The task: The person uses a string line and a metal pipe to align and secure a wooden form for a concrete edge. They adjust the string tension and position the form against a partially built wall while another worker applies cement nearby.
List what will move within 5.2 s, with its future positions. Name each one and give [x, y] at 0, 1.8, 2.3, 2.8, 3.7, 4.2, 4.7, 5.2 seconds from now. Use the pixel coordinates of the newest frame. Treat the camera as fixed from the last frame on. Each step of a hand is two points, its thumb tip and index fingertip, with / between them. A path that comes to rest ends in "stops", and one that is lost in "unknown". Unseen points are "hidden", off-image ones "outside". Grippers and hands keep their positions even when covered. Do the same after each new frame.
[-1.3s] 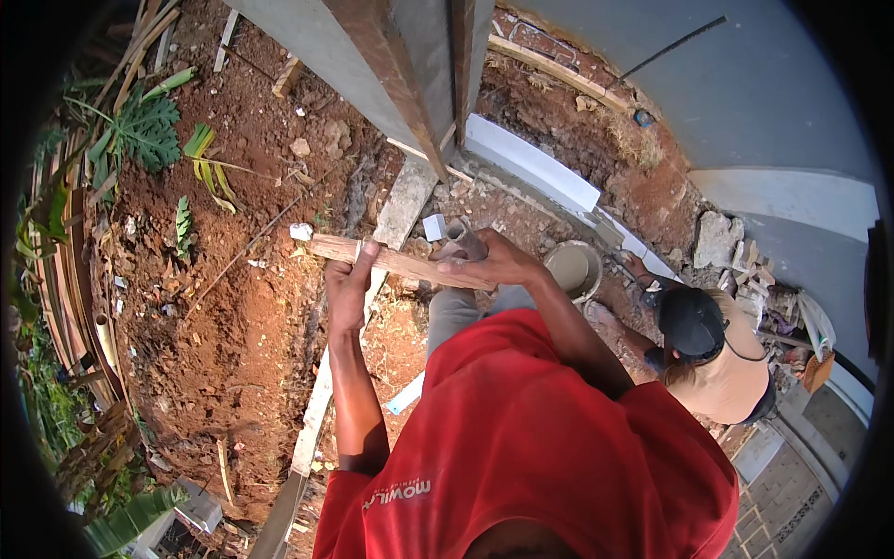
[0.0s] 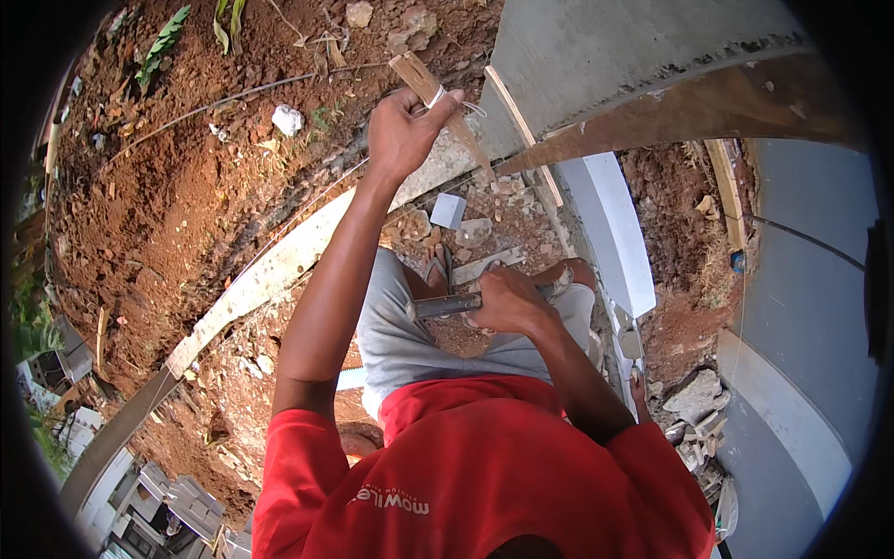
pointed wooden stake: [441, 112] hidden hidden hidden [475, 135] [466, 137] [446, 132] [452, 153]
metal-handled hammer: [450, 305] [464, 245] stops
white string line: [468, 108] [294, 192] [287, 254] [321, 282] [376, 209] [371, 203] [376, 194] [413, 187]
left hand: [455, 100]/[435, 122] [469, 94]/[449, 93] unknown
right hand: [476, 316]/[485, 302] [440, 220]/[442, 211] [355, 265]/[320, 216] [352, 252]/[358, 262] [391, 179]/[383, 184] [474, 200]/[468, 196] [522, 196]/[519, 194] [511, 190]/[513, 184]

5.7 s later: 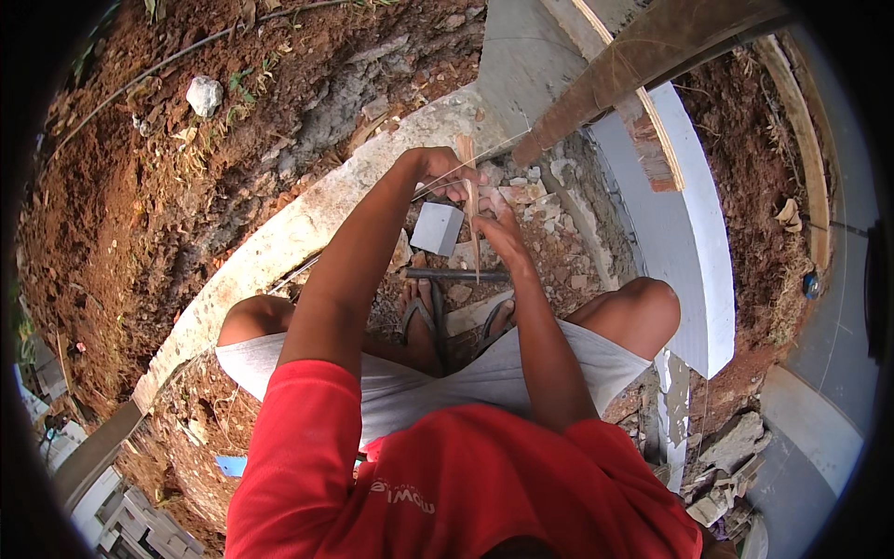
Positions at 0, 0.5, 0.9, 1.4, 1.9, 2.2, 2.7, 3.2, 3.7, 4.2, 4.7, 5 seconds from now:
pointed wooden stake: [471, 203] [504, 224] [511, 219] [514, 232] [541, 251] [544, 250] [544, 233] [557, 235] [579, 200] [554, 217] stops
white string line: [441, 179] [402, 232] [372, 248] [357, 252] [381, 225] [384, 221] [389, 226] [391, 212] [442, 166] [439, 202] [438, 208] [566, 185]
left hand: [488, 182]/[464, 194] [420, 84]/[407, 99] [482, 215]/[471, 200] [468, 201]/[468, 204] [459, 184]/[462, 183] [465, 180]/[465, 177] [497, 194]/[494, 193] [469, 162]/[469, 167] [411, 132]/[411, 135] [522, 177]/[519, 171] [529, 192]/[526, 183] [522, 191]/[520, 183]
right hand: [471, 216]/[479, 192] [492, 205]/[486, 211] [513, 201]/[500, 203] [529, 245]/[522, 240] [551, 260]/[556, 260] [551, 263]/[551, 256] [550, 254]/[568, 235] [563, 247]/[549, 235] [577, 213]/[571, 215] [524, 216]/[525, 199] [561, 188]/[564, 190] [631, 189]/[612, 200]

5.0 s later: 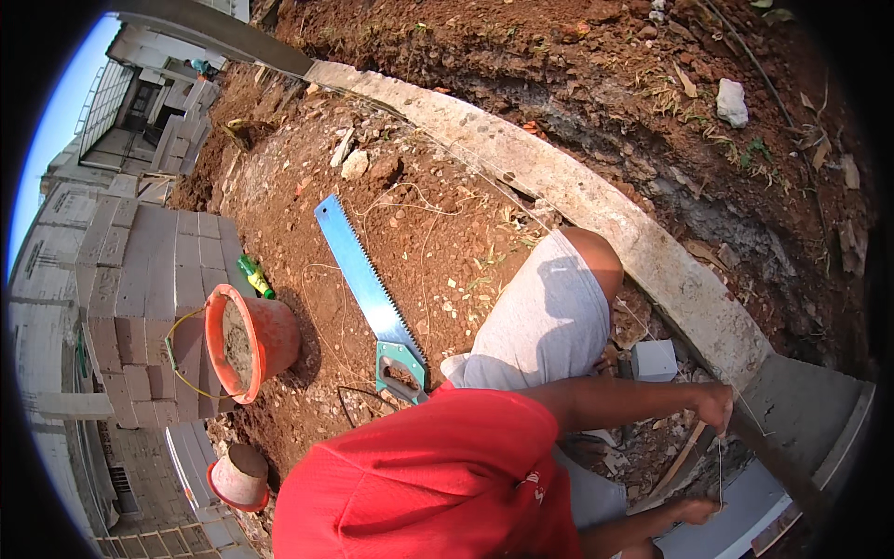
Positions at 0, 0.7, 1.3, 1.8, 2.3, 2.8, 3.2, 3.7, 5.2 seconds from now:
white string line: [721, 461] [720, 477] [686, 455] [673, 337] [710, 400] [722, 395] [713, 375] [686, 344] [615, 303]
left hand: [719, 438]/[721, 431] [717, 432]/[713, 429] [707, 424]/[705, 421] [717, 400]/[712, 394] [712, 400]/[711, 396] [715, 386]/[712, 382] [699, 367]/[699, 360] [657, 319]/[656, 311] [577, 260]/[583, 233]
right hand: [722, 506]/[710, 494] outside [682, 502]/[679, 501] [708, 487]/[704, 486] [702, 408]/[705, 406] [722, 417]/[723, 414] [727, 409]/[734, 407] [727, 407]/[731, 408] [730, 433]/[735, 428]

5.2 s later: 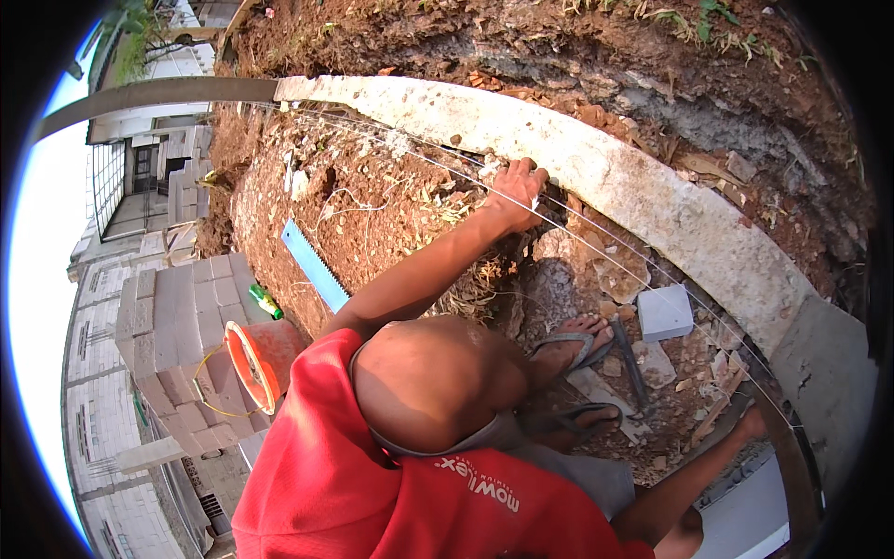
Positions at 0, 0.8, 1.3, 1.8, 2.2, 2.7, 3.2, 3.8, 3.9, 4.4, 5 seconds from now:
white string line: [622, 242] [634, 258] [636, 240] [629, 248] [621, 246] [622, 247] [616, 244] [617, 244] [618, 243] [628, 242] [634, 252]
small whitish stone: [493, 170] [515, 184] [528, 193] [549, 208] [591, 224] stops
left hand: [542, 208]/[543, 175] [497, 182]/[479, 167] [555, 195]/[529, 151] [547, 223]/[556, 212] [473, 152]/[451, 136] [427, 138]/[410, 131] [419, 133]/[408, 129] [416, 138]/[408, 134] [413, 138]/[405, 134] [491, 151]/[488, 144] [473, 166]/[463, 161]
right hand: [768, 389]/[775, 382] [769, 396]/[779, 393] [772, 396]/[781, 392] [770, 396]/[777, 388] [773, 397]/[782, 388] [774, 412]/[784, 406] [775, 409]/[783, 407] [779, 409]/[786, 410] [780, 408]/[786, 408] [782, 409]/[789, 409] [772, 399]/[779, 396]

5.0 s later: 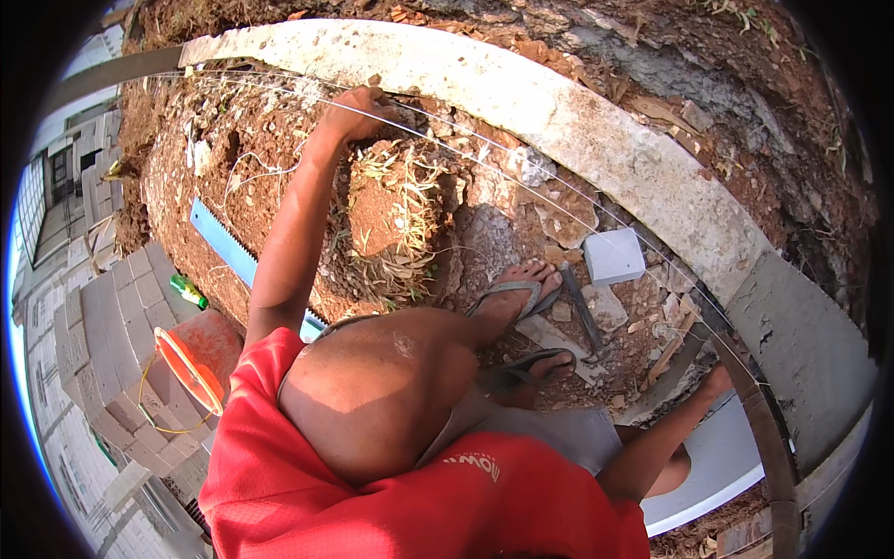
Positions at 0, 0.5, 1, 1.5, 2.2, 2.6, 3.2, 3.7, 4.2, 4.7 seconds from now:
white string line: [573, 191] [586, 205] [592, 211] [583, 207] [566, 189] [563, 186] [563, 184] [574, 195] [617, 222] [662, 242]
left hand: [395, 110]/[383, 105] [392, 115]/[384, 112] [394, 115]/[386, 113] [396, 117]/[387, 119] [402, 125]/[390, 128] [397, 124]/[394, 115] [404, 127]/[395, 118] [395, 124]/[387, 121] [393, 105]/[396, 108] [533, 270]/[517, 201]
right hand: [727, 341]/[733, 338] [728, 334]/[733, 330] [727, 336]/[725, 344] [727, 336]/[727, 340] [726, 340]/[731, 333] [726, 344]/[732, 336] [730, 342]/[738, 335] [729, 337]/[731, 333] [721, 325]/[731, 324] [723, 319]/[731, 314]

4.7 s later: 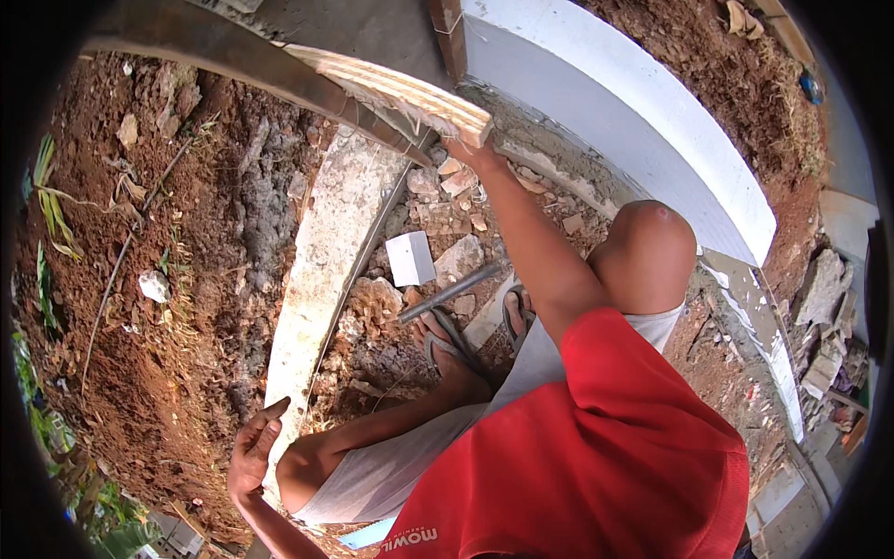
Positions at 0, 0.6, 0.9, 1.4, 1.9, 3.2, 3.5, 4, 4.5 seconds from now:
white string line: [374, 231] [396, 184] [396, 184] [439, 135] [470, 151] [451, 192] [439, 209] [443, 207] [464, 180]
left hand: [279, 421]/[283, 404] [382, 354]/[366, 331] [417, 349]/[406, 328] [477, 169]/[473, 152] [457, 159]/[446, 154] [477, 142]/[466, 140] [467, 150]/[464, 145] [466, 153]/[468, 150] [466, 179]/[463, 178]
right hand: [444, 128]/[438, 118] [436, 134]/[434, 122] [433, 134]/[431, 122] [436, 140]/[434, 133] [472, 154]/[467, 146] [473, 170]/[470, 173] [477, 170]/[465, 176] [472, 168]/[467, 173] [475, 171]/[475, 180]

